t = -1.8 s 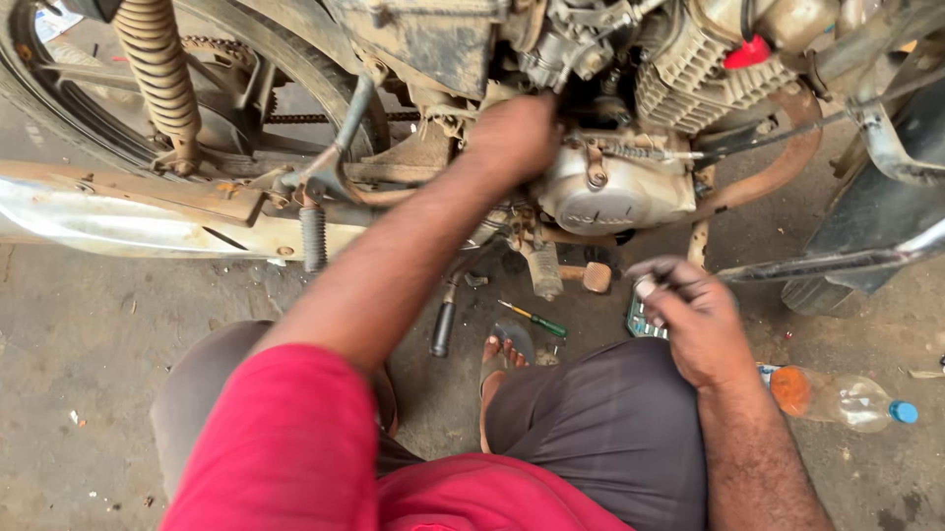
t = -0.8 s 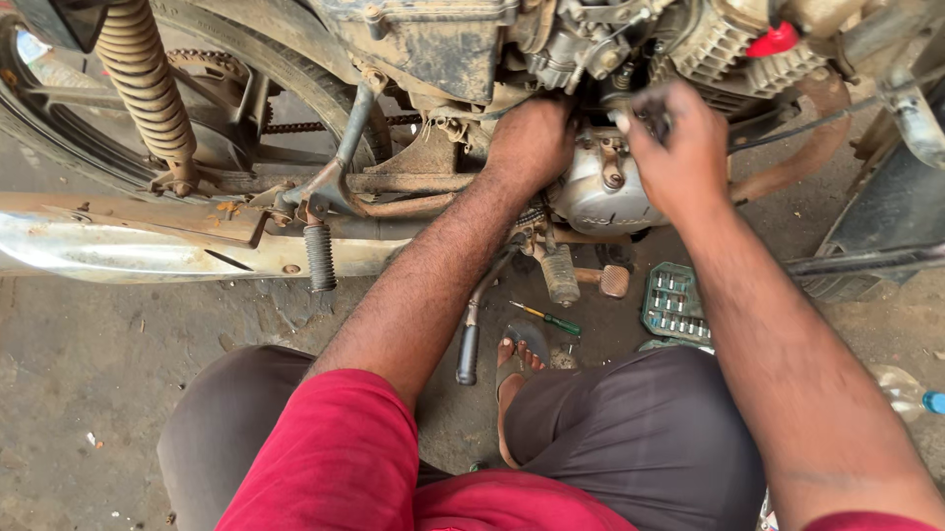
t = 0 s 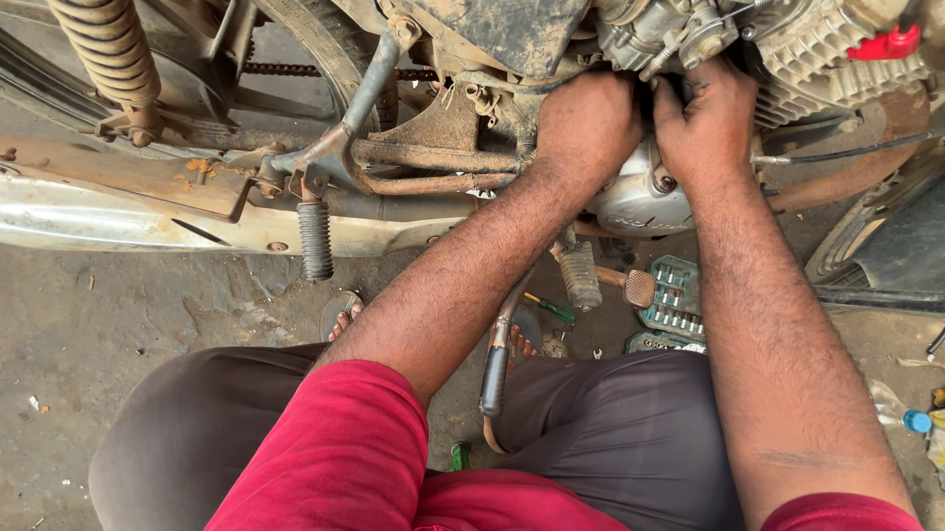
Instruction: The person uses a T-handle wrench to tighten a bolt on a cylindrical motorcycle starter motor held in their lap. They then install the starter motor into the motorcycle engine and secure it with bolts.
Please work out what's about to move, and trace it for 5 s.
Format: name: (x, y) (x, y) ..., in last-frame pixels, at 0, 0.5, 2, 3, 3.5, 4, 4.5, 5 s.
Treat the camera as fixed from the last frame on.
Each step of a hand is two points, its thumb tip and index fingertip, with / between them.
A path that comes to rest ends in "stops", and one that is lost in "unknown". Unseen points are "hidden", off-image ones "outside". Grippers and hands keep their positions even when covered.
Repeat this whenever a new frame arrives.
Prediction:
cylindrical starter motor: (641, 94) (633, 89) (620, 76) (636, 78) (645, 75) (649, 79) stops
left hand: (624, 107)/(614, 110) (623, 114)/(609, 96) (627, 84)/(584, 100) (637, 87)/(602, 85) (651, 81)/(613, 83) (651, 89)/(614, 89) (650, 95)/(618, 89) (642, 84)/(631, 72)
right hand: (662, 86)/(665, 70) (651, 88)/(656, 71) (714, 99)/(726, 93) stops

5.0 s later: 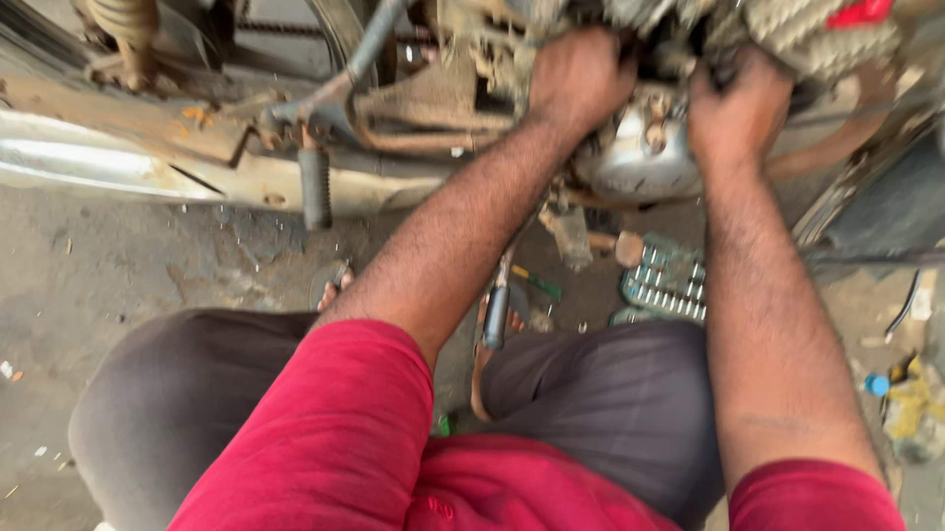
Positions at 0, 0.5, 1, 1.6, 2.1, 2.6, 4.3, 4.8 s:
left hand: (637, 51)/(627, 41) (630, 60)/(612, 48) (637, 59)/(611, 43) (623, 66)/(600, 51) (622, 70)/(602, 54) (624, 73)/(601, 60) (623, 58)/(599, 57) unknown
right hand: (701, 72)/(710, 65) (698, 76)/(716, 78) (690, 82)/(703, 70) (690, 76)/(712, 68) (686, 76)/(699, 61) (689, 78)/(716, 71) (688, 85)/(711, 80) (678, 89)/(701, 96)

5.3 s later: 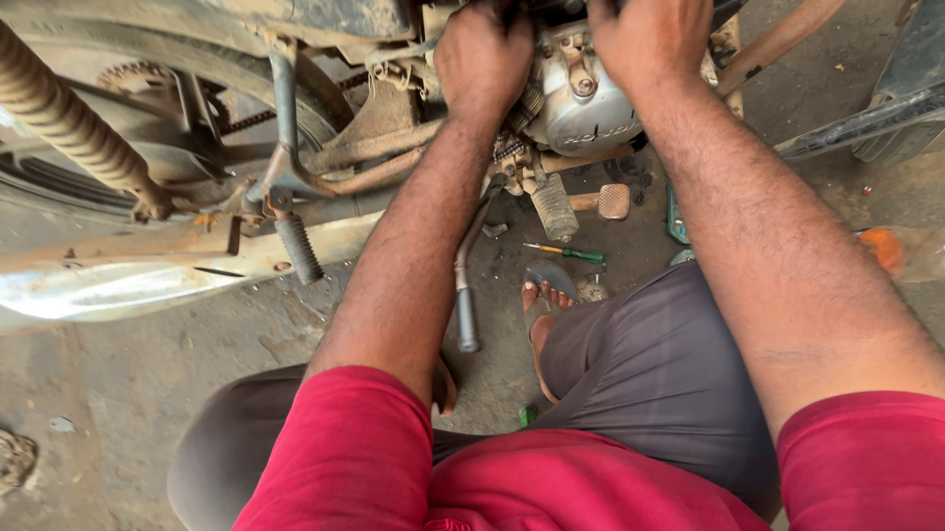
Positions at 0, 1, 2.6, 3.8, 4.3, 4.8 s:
left hand: (523, 12)/(514, 12) (523, 8)/(501, 25) (523, 4)/(499, 19) (524, 11)/(494, 21) (517, 10)/(500, 20) (535, 7)/(500, 34)

